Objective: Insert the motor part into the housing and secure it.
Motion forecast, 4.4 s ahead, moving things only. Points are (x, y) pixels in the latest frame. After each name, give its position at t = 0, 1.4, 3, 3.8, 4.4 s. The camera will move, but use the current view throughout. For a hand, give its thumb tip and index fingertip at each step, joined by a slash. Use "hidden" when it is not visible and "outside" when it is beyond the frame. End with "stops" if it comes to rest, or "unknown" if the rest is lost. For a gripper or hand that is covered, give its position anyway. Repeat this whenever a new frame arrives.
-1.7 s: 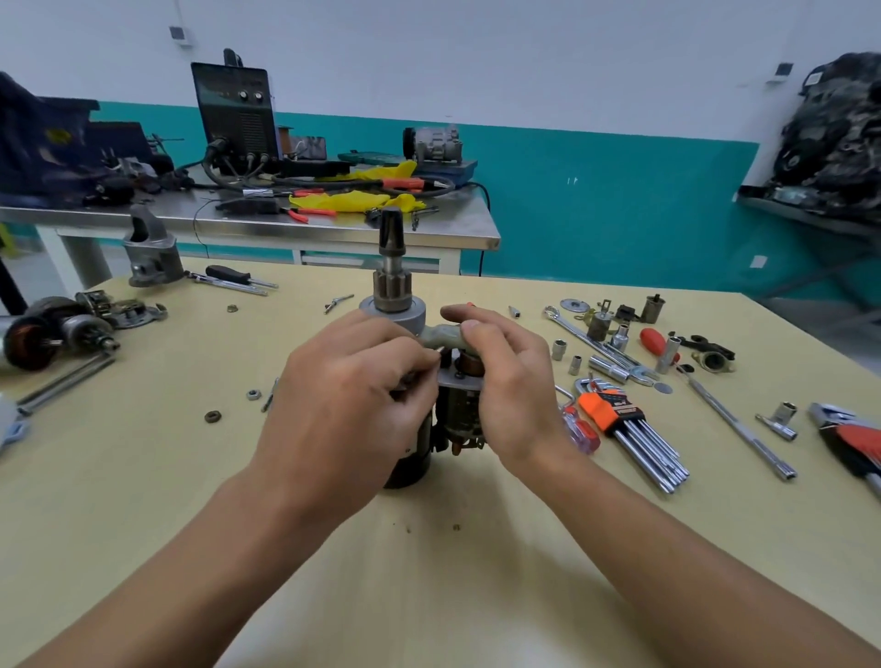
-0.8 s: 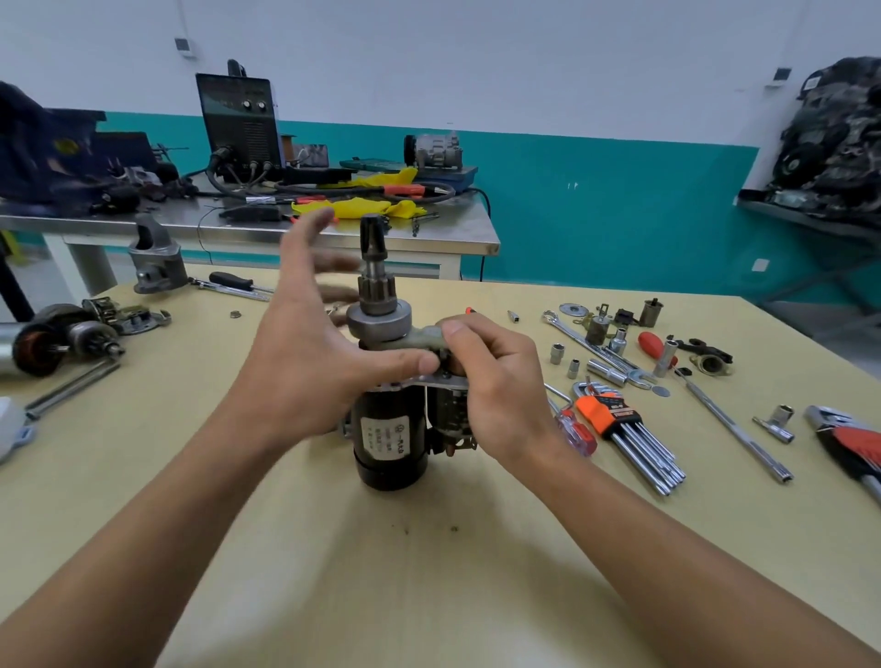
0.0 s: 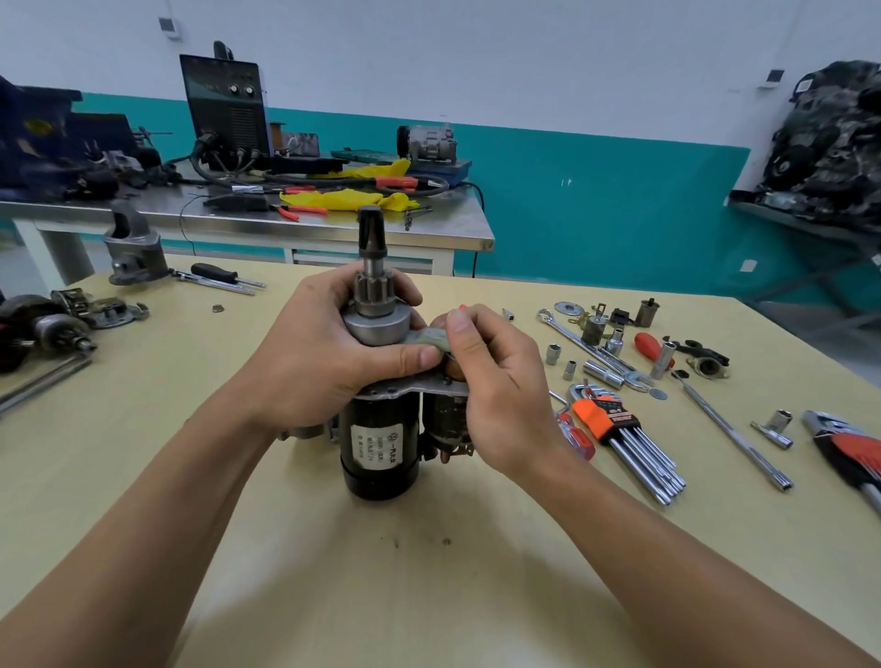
silver aluminium drive housing: hidden (335, 369) (377, 340) (394, 335) (398, 338)
left hand: (439, 356)/(420, 306) (351, 378)/(355, 294) (510, 293)/(524, 189) (400, 383)/(416, 332) (427, 404)/(428, 348)
right hand: (451, 312)/(428, 345) (482, 321)/(454, 311) (482, 303)/(475, 263) (479, 318)/(455, 338) (488, 315)/(452, 334)

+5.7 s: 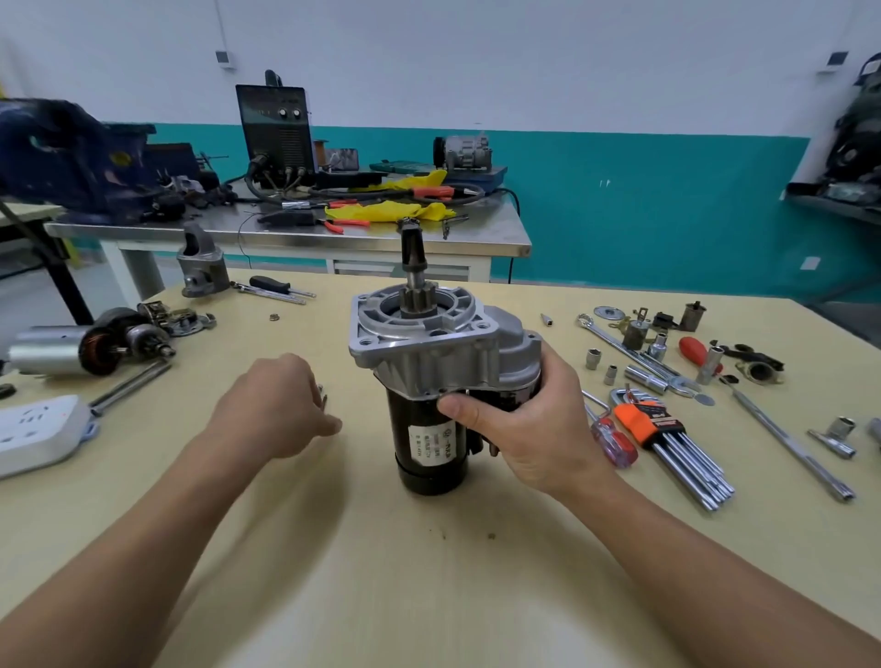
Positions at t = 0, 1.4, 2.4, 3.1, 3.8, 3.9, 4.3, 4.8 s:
black starter motor body with pinion shaft: (429, 420) (438, 424) (457, 420) (512, 450) (514, 407) stops
silver aluminium drive housing: (438, 342) (459, 351) (484, 348) (602, 337) (538, 332) (541, 332) stops
long silver socket bolt: hidden (465, 312) (478, 316) (525, 318) (564, 319) stops
long silver socket bolt: (323, 397) (323, 397) (323, 397) (323, 397) (401, 380) (409, 357) (492, 263) (492, 262)
left hand: (337, 420)/(315, 412) (474, 284)/(496, 281) (496, 289)/(504, 272) (570, 323)/(570, 313) (418, 371)/(419, 366) (427, 350)/(433, 348) (487, 252)/(496, 217) (479, 246)/(490, 221)
right hand: (447, 405)/(476, 333) (445, 403)/(483, 330) (468, 404)/(506, 329) (551, 385)/(563, 357) (541, 386)/(564, 331) (544, 381)/(563, 331) (556, 376)/(562, 334) (555, 381)/(562, 335)

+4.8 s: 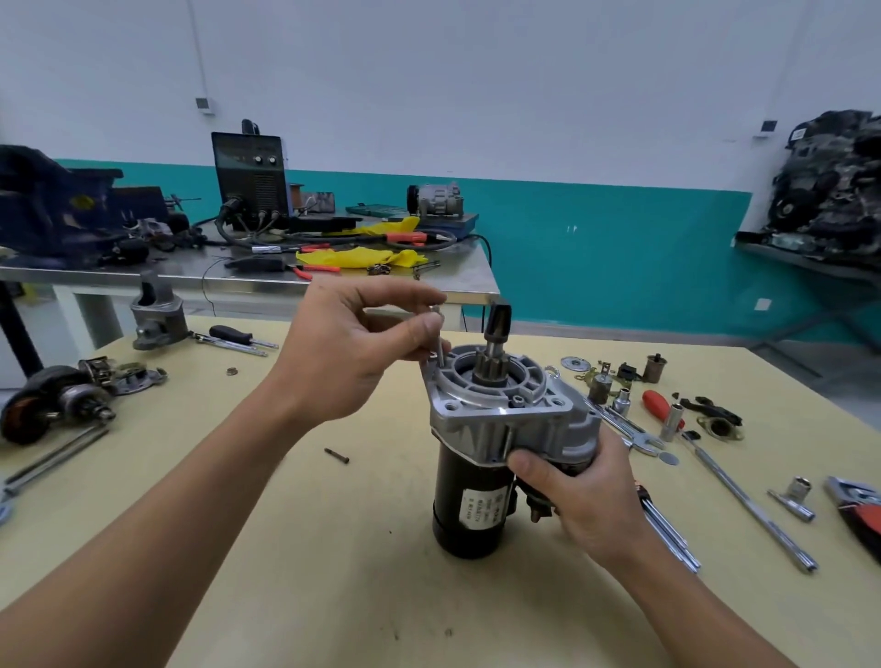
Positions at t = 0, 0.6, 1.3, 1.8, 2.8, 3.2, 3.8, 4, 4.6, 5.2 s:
long silver socket bolt: (439, 344) (457, 360) hidden hidden hidden hidden hidden hidden hidden hidden
long silver socket bolt: (265, 475) (265, 475) (265, 475) (265, 475) (540, 319) (536, 327) (539, 339) hidden hidden hidden
short dark bolt: (337, 456) (337, 456) (337, 456) (337, 456) (337, 456) (337, 456) (337, 456) (337, 456) (357, 452) (591, 285)
left hand: (432, 320)/(442, 295) (466, 339)/(482, 312) (442, 350)/(467, 362) (299, 444)/(304, 421) (528, 324)/(541, 315) (521, 330)/(537, 323) (517, 347)/(529, 343) (500, 340)/(517, 356) (353, 455)/(366, 456) (593, 295)/(631, 284)
right hand: (511, 461)/(522, 402) (524, 464)/(530, 408) (518, 463)/(526, 408) (513, 461)/(525, 405) (501, 445)/(520, 393) (508, 442)/(521, 393) (509, 440)/(522, 394) (510, 438)/(523, 392) (510, 439)/(521, 392) (487, 446)/(520, 388)

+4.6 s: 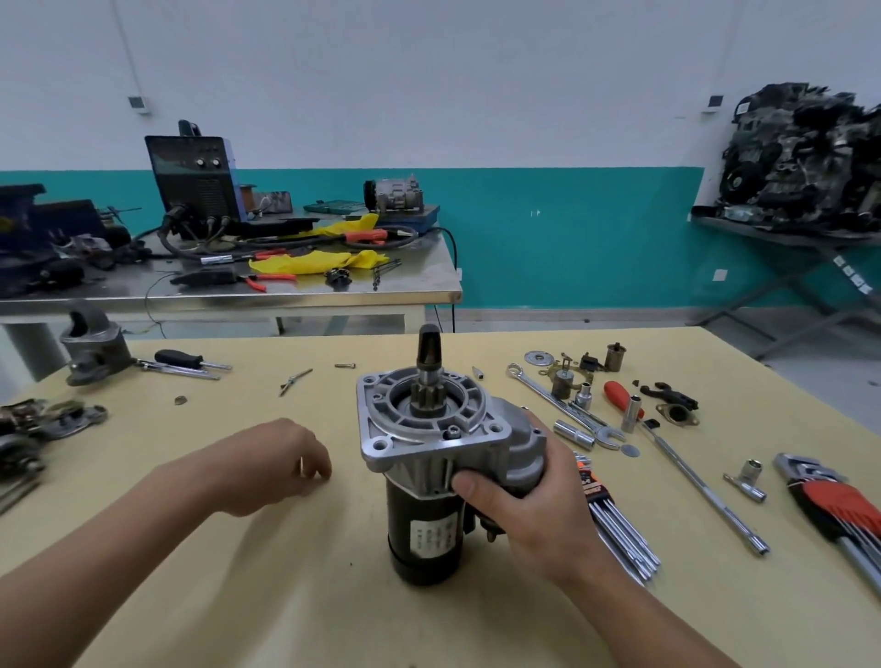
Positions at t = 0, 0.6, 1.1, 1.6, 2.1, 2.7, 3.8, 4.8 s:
black starter motor body with pinion shaft: (425, 519) (425, 520) (432, 525) (433, 528) (431, 527) (430, 526) (411, 524) (353, 516)
silver aluminium drive housing: (443, 432) (446, 444) (486, 458) (484, 461) (488, 464) (424, 435) (409, 429) (379, 423)
short dark bolt: (317, 478) (507, 327) (530, 430) (525, 431) (524, 432) (522, 432) (500, 418) (456, 452)
silver L-shaped hex key: hidden hidden hidden hidden hidden hidden (522, 491) (485, 453)
left hand: (312, 482)/(326, 481) (511, 334)/(548, 323) (541, 397)/(555, 396) (517, 414)/(552, 411) (542, 414)/(533, 417) (342, 360)/(296, 296) (453, 487)/(424, 406) (400, 485)/(376, 408)
right hand: (458, 468)/(474, 409) (435, 476)/(467, 410) (430, 475)/(464, 417) (431, 477)/(468, 418) (432, 478)/(467, 418) (463, 466)/(481, 396) (513, 400)/(488, 396) (524, 452)/(514, 445)

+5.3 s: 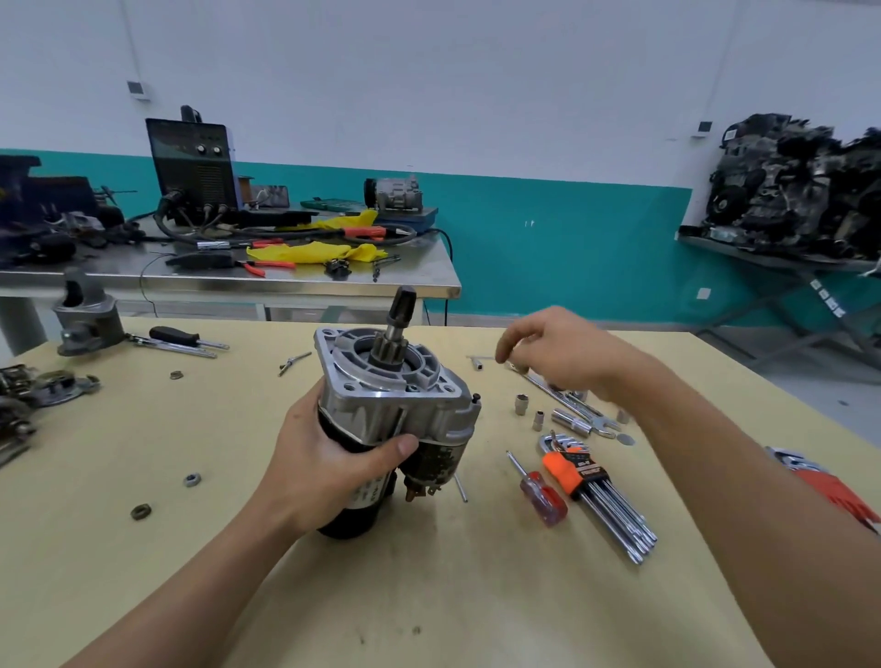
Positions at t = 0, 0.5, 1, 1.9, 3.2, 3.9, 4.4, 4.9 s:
silver aluminium drive housing: (392, 388) (396, 392) (404, 395) (409, 395) (399, 390) (385, 386) (374, 382) (392, 387)
silver L-shaped hex key: (496, 359) (470, 292) (469, 311) (457, 324) (451, 316) (433, 305) (430, 309) (434, 314)
left hand: (409, 442)/(393, 376) (409, 434)/(398, 371) (415, 436)/(408, 375) (420, 450)/(409, 387) (421, 441)/(406, 379) (417, 438)/(413, 381) (402, 450)/(406, 409) (406, 450)/(411, 387)
right hand: (519, 352)/(499, 367) (487, 278)/(465, 283) (476, 293)/(453, 313) (438, 305)/(459, 327) (427, 307)/(440, 323) (421, 291)/(413, 331) (423, 317)/(416, 338) (411, 325)/(406, 340)

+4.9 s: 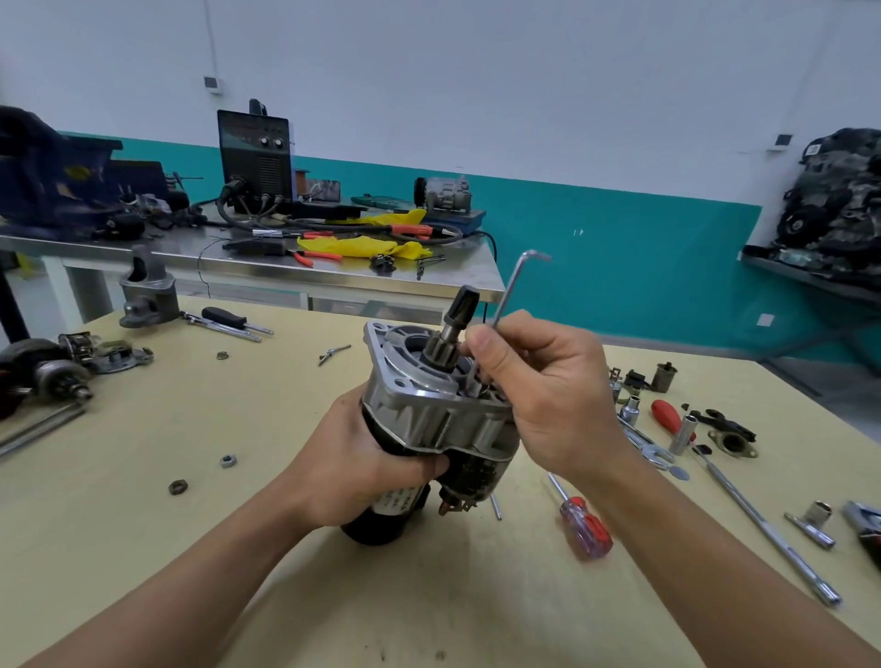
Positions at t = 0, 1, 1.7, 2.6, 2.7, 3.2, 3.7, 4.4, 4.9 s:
silver aluminium drive housing: (434, 390) (440, 394) (427, 393) (437, 393) (439, 393) (441, 393) (457, 408) (441, 395) (448, 395)
silver L-shaped hex key: (497, 317) (508, 325) (501, 323) (503, 323) (504, 325) (509, 323) (529, 346) (512, 325) (512, 322)
left hand: (443, 458)/(453, 392) (441, 461)/(451, 393) (445, 459)/(457, 386) (448, 458)/(456, 387) (447, 458)/(456, 386) (446, 458)/(459, 384) (458, 474)/(466, 399) (452, 462)/(455, 390) (456, 459)/(463, 385)
right hand: (465, 326)/(457, 343) (494, 311)/(485, 340) (469, 348)/(461, 365) (477, 346)/(463, 372) (489, 323)/(461, 348) (549, 270)/(497, 288) (528, 238)/(539, 320) (549, 263)/(549, 281) (553, 268)/(525, 244)

